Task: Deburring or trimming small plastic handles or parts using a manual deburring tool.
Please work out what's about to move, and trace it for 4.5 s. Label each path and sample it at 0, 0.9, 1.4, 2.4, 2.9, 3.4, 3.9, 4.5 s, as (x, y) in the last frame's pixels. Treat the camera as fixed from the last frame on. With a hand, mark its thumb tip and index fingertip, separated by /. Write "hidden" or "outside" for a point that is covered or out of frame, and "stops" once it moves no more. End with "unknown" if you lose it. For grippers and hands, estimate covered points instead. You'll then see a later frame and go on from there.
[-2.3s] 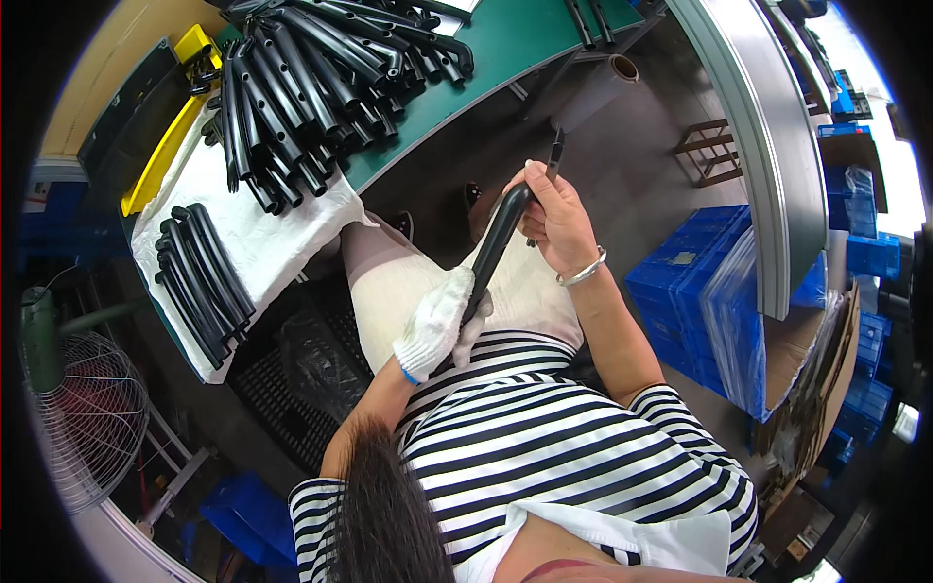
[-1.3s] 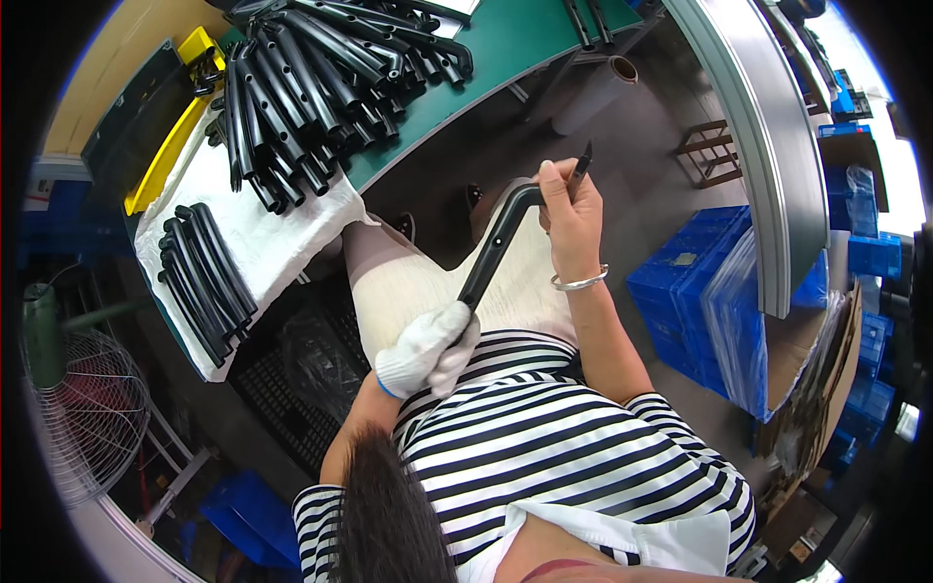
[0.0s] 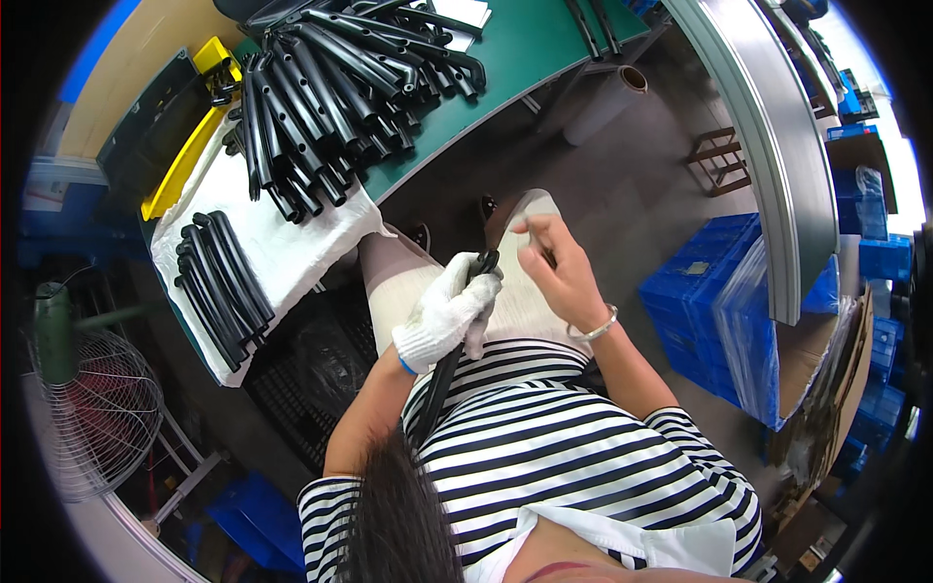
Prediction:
black bent plastic handle: (453, 347) (445, 347) (445, 358) (477, 295) (483, 304) (478, 306) (475, 295) (483, 290)
slim deburring knife: (542, 251) (520, 263) (558, 230) (564, 209) (567, 214) (587, 226) (588, 232) (585, 244)
left hand: (496, 282)/(501, 282) (487, 271)/(482, 262) (500, 301)/(501, 290) (464, 325)/(439, 318) (401, 309)/(433, 329) (381, 302)/(432, 312) (381, 312)/(427, 315) (381, 316)/(413, 321)
right hand: (531, 238)/(520, 235) (518, 268)/(528, 264) (555, 230)/(563, 239) (537, 218)/(544, 235) (543, 223)/(551, 244) (570, 227)/(566, 245) (565, 247)/(558, 231) (561, 249)/(551, 240)

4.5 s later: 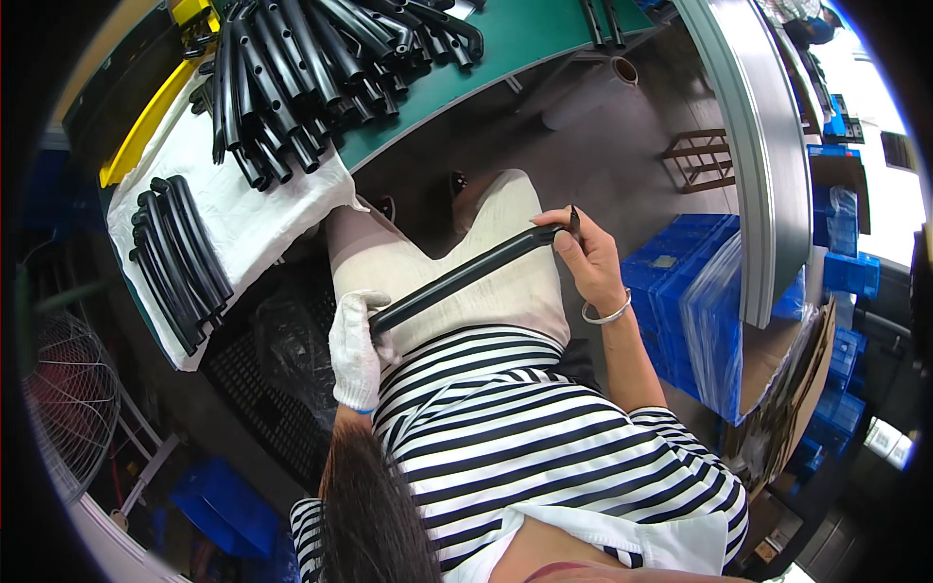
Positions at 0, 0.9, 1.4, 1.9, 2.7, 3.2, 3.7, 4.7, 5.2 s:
black bent plastic handle: (466, 274) (455, 298) (205, 211) (198, 204) (208, 231) stops
black bent plastic handle: hidden hidden hidden hidden (213, 123) (379, 268) (381, 231) (416, 234) (423, 296)
slim deburring knife: (576, 233) (528, 209) (533, 204) (540, 209) (528, 212) (474, 234) (443, 249) (491, 177) (511, 186)
left hand: (352, 297)/(384, 303) (418, 343)/(409, 326) (241, 239)/(220, 252) (235, 217)/(225, 224) (207, 175)/(209, 162) (291, 260)/(326, 263) (352, 213)/(367, 197) (433, 248)/(417, 245) (438, 260)/(450, 268)
right hand: (550, 236)/(540, 225) (519, 201)/(515, 219) (522, 198)/(520, 218) (530, 205)/(528, 224) (517, 212)/(515, 231) (452, 248)/(438, 233) (423, 261)/(411, 282) (448, 189)/(445, 159) (490, 185)/(479, 185)

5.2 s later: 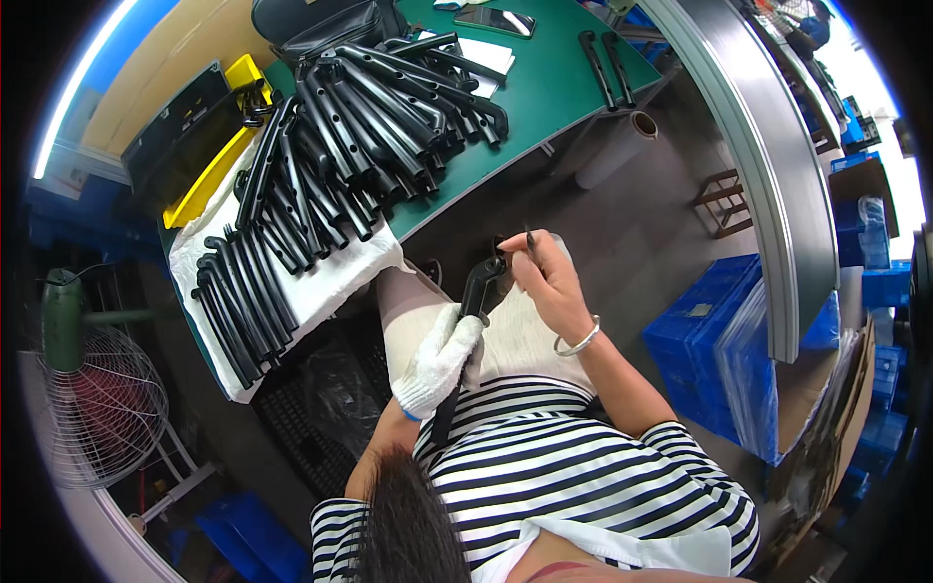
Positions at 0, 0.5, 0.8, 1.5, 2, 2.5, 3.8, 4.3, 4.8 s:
black bent plastic handle: (461, 350) (459, 349) (459, 359) (517, 303) (499, 298) (488, 350) (281, 295) stops
slim deburring knife: (534, 254) (531, 277) (541, 257) (602, 223) (585, 222) (535, 265) (538, 267) (567, 282) (553, 280)
left hand: (473, 319)/(484, 326) (474, 318)/(482, 326) (478, 328)/(487, 341) (417, 288)/(488, 330) (442, 323)/(450, 323) (507, 357)/(489, 333) (261, 190)/(230, 177) (271, 184)/(251, 167) (283, 210)/(252, 197)
right hand: (515, 254)/(506, 254) (528, 280)/(534, 274) (547, 256)/(551, 256) (577, 227)/(579, 240) (562, 221)/(570, 245) (519, 259)/(534, 292) (525, 268)/(524, 292) (554, 282)/(552, 303) (542, 280)/(540, 302)

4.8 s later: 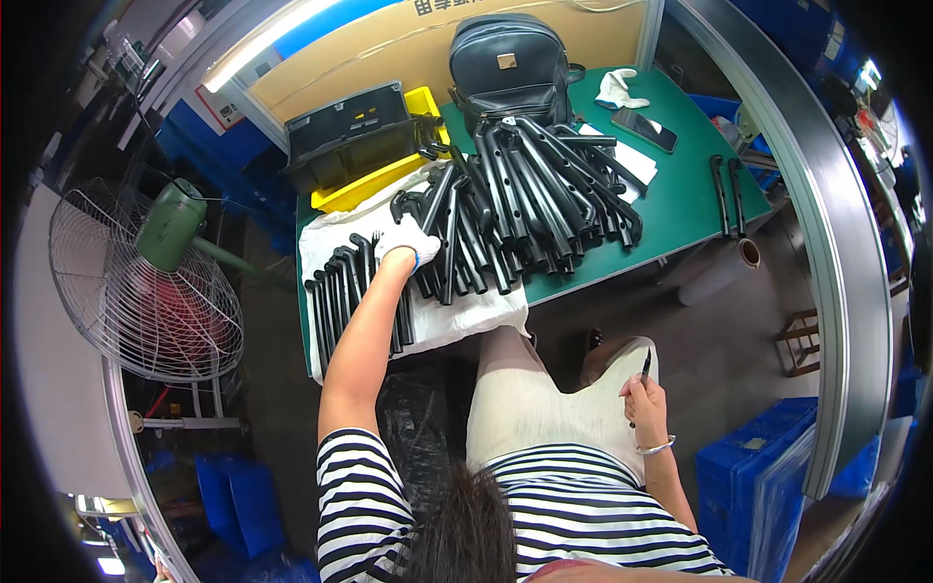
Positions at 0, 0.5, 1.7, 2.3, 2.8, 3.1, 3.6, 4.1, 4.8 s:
black bent plastic handle: hidden hidden hidden hidden hidden hidden (451, 239) (420, 249) (563, 394)
slim deburring knife: (643, 379) (633, 375) (427, 317) (428, 314) (427, 309) (434, 315) (446, 327) (510, 326) (642, 365)
bunch of black plastic handles: (503, 208) (504, 210) (510, 205) (516, 205) (518, 203) (518, 203) (537, 204) stops
left hand: (433, 241)/(405, 218) (446, 231)/(420, 219) (453, 216)/(455, 224) (465, 216)/(458, 212) (485, 209)/(480, 207) (476, 205)/(462, 207) (451, 221)/(447, 227) (416, 231)/(426, 244) (551, 408)/(559, 410)
right hand: (634, 376)/(626, 395) (625, 372)/(617, 390) (418, 300)/(404, 323) (420, 296)/(402, 303) (408, 302)/(404, 316) (401, 307)/(393, 316) (443, 307)/(430, 329) (502, 308)/(503, 336) (633, 358)/(615, 347)

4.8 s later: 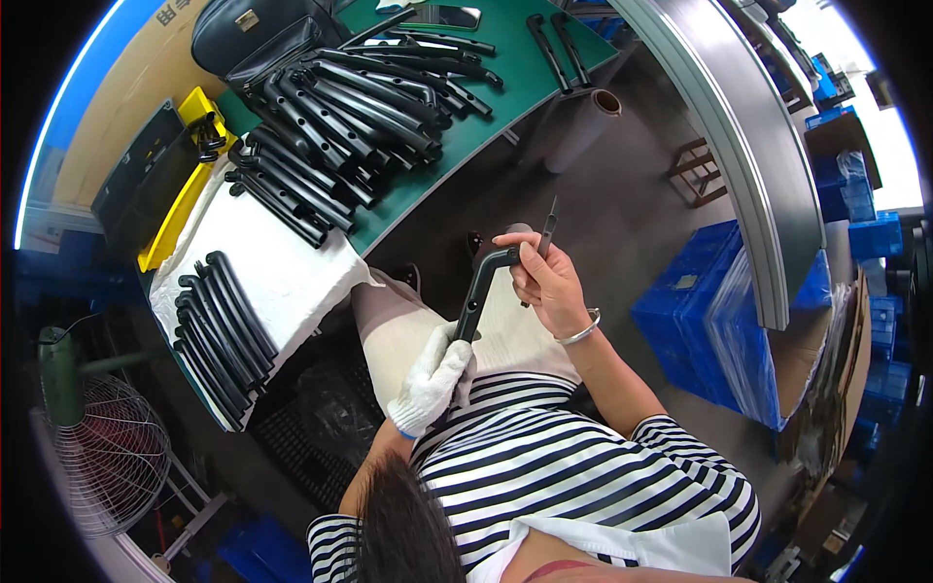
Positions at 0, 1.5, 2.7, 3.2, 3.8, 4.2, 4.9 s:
black bent plastic handle: (468, 321) (482, 374) (504, 318) (488, 312) (493, 320) (503, 322) (487, 322)
slim deburring knife: (542, 248) (561, 240) (585, 214) (577, 210) (582, 224) (573, 231) (565, 232)
left hand: (463, 342)/(473, 338) (490, 349)/(508, 371) (489, 344)/(466, 343) (384, 332)/(430, 346) (400, 339)/(416, 334) (448, 362)/(451, 359) (431, 353)/(461, 395)
right hand: (527, 245)/(501, 241) (564, 238)/(568, 251) (566, 214)/(572, 231) (559, 215)/(558, 228) (561, 231)/(569, 247) (553, 238)/(560, 251) (549, 237)/(555, 252)

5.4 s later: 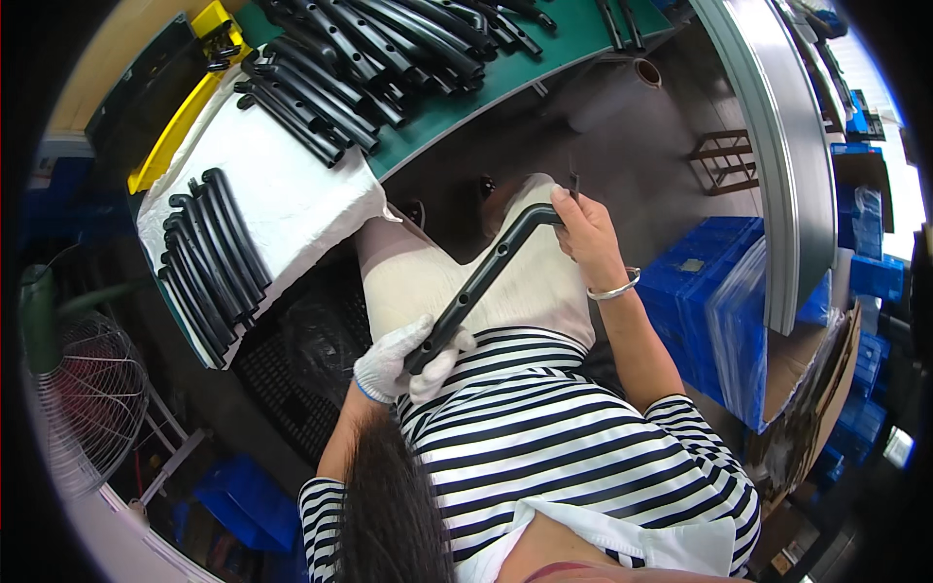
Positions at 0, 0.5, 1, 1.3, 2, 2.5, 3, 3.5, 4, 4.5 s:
black bent plastic handle: (475, 287) (463, 271) (388, 275) (256, 205) (252, 213) stops
black bent plastic handle: (290, 127) (290, 127) (290, 127) (290, 127) (290, 127) (286, 118) (294, 122) (257, 108) (472, 130) (534, 154)
slim deburring knife: (573, 195) (548, 175) (565, 178) (588, 202) (594, 182) (584, 194) (556, 182) (565, 196) (517, 129) (576, 140)
left hand: (423, 312)/(469, 345) (432, 325)/(462, 337) (394, 304)/(420, 304) (292, 231)/(273, 244) (305, 158)/(304, 170) (321, 105)/(302, 122) (333, 101)/(329, 110) (300, 125)/(278, 143) (446, 194)/(497, 220) (488, 201)/(549, 234)
right hand: (555, 188)/(558, 218) (526, 176)/(535, 197) (554, 164)/(547, 184) (572, 195)/(569, 213) (580, 180)/(577, 198) (569, 191)/(567, 207) (543, 181)/(542, 200) (548, 199)/(549, 212) (496, 136)/(474, 145) (561, 133)/(531, 143)

